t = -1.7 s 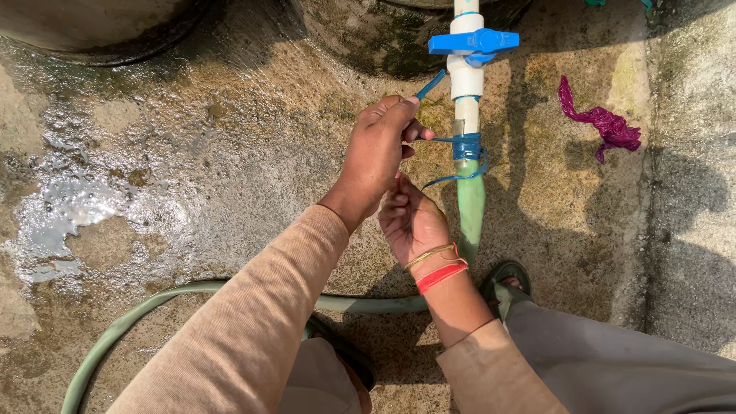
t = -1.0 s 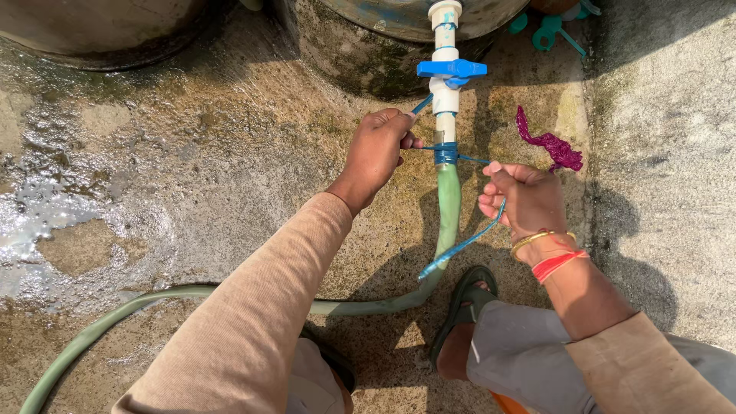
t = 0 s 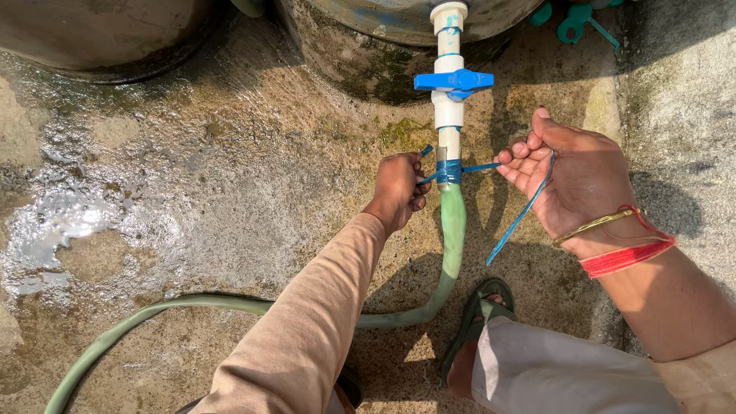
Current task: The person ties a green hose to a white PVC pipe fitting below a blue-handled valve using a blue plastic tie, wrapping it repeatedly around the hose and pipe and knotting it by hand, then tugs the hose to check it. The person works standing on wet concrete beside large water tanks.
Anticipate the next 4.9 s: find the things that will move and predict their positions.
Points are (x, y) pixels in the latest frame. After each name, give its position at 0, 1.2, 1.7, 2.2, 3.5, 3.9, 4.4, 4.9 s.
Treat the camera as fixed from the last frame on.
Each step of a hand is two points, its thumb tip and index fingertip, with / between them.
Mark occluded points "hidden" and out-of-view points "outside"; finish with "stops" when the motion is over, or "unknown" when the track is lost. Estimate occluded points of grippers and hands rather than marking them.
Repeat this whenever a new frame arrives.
blue plastic tie: (449, 171) (448, 170) (451, 169) (446, 178) (444, 170) (446, 170) (441, 162) (427, 109)
left hand: (418, 156)/(418, 169) (394, 149)/(408, 169) (401, 144)/(407, 169) (415, 146)/(418, 174) (400, 152)/(409, 183) (398, 146)/(410, 175) (405, 127)/(417, 157) (429, 137)/(434, 157)
right hand: (541, 114)/(541, 139) (441, 135)/(419, 136) (404, 198)/(398, 197) (459, 167)/(446, 168) (513, 121)/(478, 121) (472, 136)/(487, 109) (452, 159)/(446, 146) (436, 163)/(429, 160)

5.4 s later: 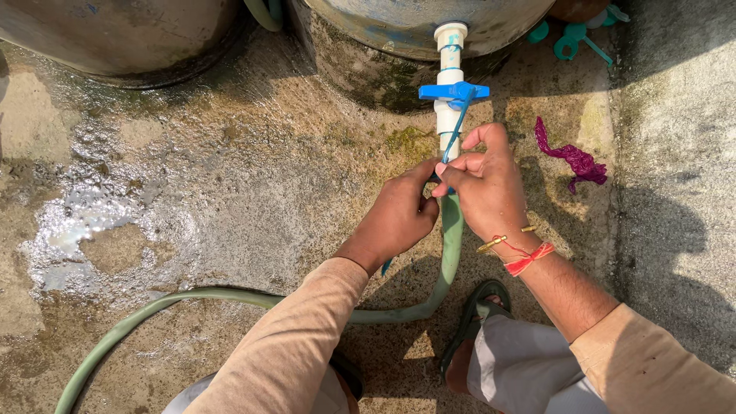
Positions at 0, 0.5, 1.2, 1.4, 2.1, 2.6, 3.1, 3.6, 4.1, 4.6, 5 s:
blue plastic tie: (444, 161) (433, 175) (447, 175) (454, 168) (452, 184) (457, 177) (454, 170) (454, 172) stops
left hand: (432, 199)/(443, 157) (440, 189)/(444, 177) (445, 161)/(439, 191) (446, 159)/(441, 187) (447, 166)/(441, 170) (449, 169)/(442, 173) (451, 153)/(441, 174) (448, 161)/(433, 177) (393, 150)/(377, 171) (409, 157)/(389, 180) (447, 125)/(444, 168)
right hand: (443, 166)/(466, 148) (450, 183)/(433, 161) (446, 179)/(473, 149) (447, 177)/(481, 143) (453, 189)/(446, 153) (463, 181)/(460, 163) (476, 172)/(469, 160) (468, 174)/(475, 193) (528, 181)/(536, 200) (538, 189)/(546, 203) (539, 124)/(544, 146)

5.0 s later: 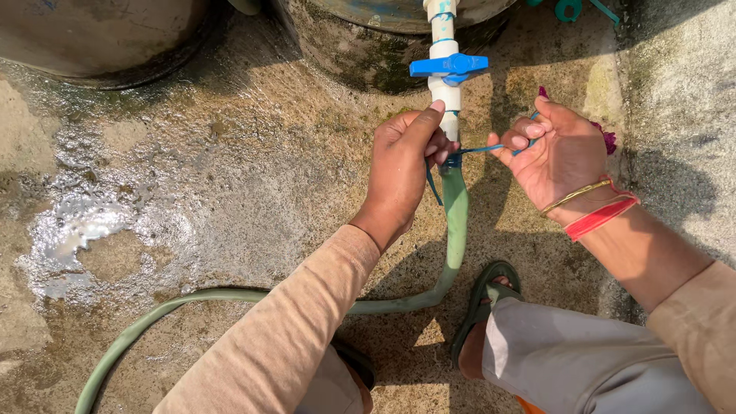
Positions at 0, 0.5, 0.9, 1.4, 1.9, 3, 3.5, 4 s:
blue plastic tie: (452, 159) (451, 160) (445, 160) (437, 160) (450, 162) (474, 158) stops
left hand: (444, 104)/(444, 151) (384, 107)/(383, 135) (376, 106)/(368, 131) (418, 139)/(415, 152) (443, 135)/(456, 140) (417, 140)/(429, 158) (415, 143)/(423, 163) (412, 142)/(424, 165)
right hand: (543, 95)/(549, 118) (521, 109)/(521, 114) (540, 107)/(535, 132) (544, 126)/(538, 137) (518, 117)/(504, 119) (441, 140)/(434, 143) (479, 139)/(449, 163) (453, 164)/(443, 154)

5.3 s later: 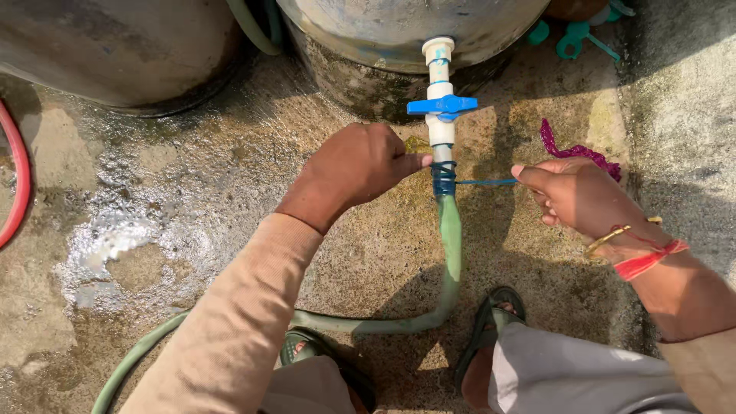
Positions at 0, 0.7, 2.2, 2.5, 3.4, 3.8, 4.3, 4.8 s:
blue plastic tie: (444, 179) (432, 180) (445, 186) (445, 186) (447, 186) (414, 194) (455, 187) (428, 155)
left hand: (427, 161)/(382, 182) (425, 156)/(395, 194) (430, 207)/(424, 212) (451, 223)/(443, 224) (432, 189)/(405, 201) (434, 192)/(429, 201) (427, 171)/(414, 193) (442, 150)/(440, 169)
right hand: (517, 170)/(540, 200) (507, 138)/(509, 167) (527, 127)/(538, 145) (536, 132)/(542, 149) (516, 121)/(518, 140) (410, 154)/(424, 179) (493, 114)/(484, 139) (433, 176)/(414, 143)

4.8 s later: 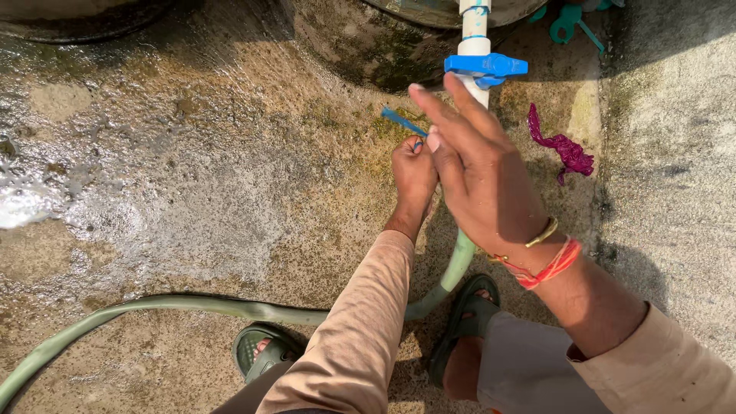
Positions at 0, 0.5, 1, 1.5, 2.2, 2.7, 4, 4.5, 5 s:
blue plastic tie: (416, 130) (469, 165) (460, 167) (464, 214) (462, 151) (449, 163) (468, 165) stops
left hand: (433, 126)/(429, 147) (438, 127)/(440, 152) (447, 138)/(443, 147) (472, 199)/(505, 184) (452, 166)/(454, 155) (409, 119)/(425, 130) (460, 64)/(464, 56) (479, 54)/(478, 44) (473, 62)/(469, 47)
right hand: (449, 153)/(430, 111) (461, 174)/(444, 179) (458, 162)/(450, 174) (464, 153)/(454, 155) (472, 143)/(475, 132) (483, 127)/(481, 115) (498, 51)/(489, 40) (487, 56)/(479, 54) (452, 56)/(481, 63)

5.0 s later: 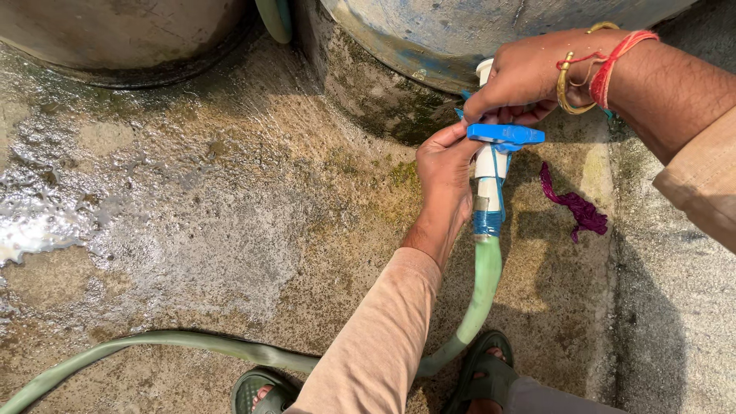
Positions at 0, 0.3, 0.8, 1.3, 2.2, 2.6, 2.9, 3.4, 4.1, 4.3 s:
blue plastic tie: (488, 220) (488, 220) (486, 220) (492, 220) (497, 220) (499, 220) (501, 221) (498, 222) (505, 224) (504, 224)
left hand: (490, 126)/(485, 111) (490, 117)/(487, 107) (481, 137)/(464, 119) (478, 136)/(457, 125) (481, 131)/(478, 125) (485, 130)/(493, 132) (484, 131)/(495, 139) (483, 138)/(486, 129) (496, 134)/(499, 133) (496, 137)/(499, 138)
right hand: (470, 119)/(497, 127) (485, 123)/(504, 121) (471, 117)/(474, 108) (475, 121)/(472, 118) (503, 113)/(477, 99) (507, 117)/(498, 110) (507, 125)/(496, 126) (515, 132)/(506, 119) (540, 120)/(521, 123) (528, 114)/(517, 116)

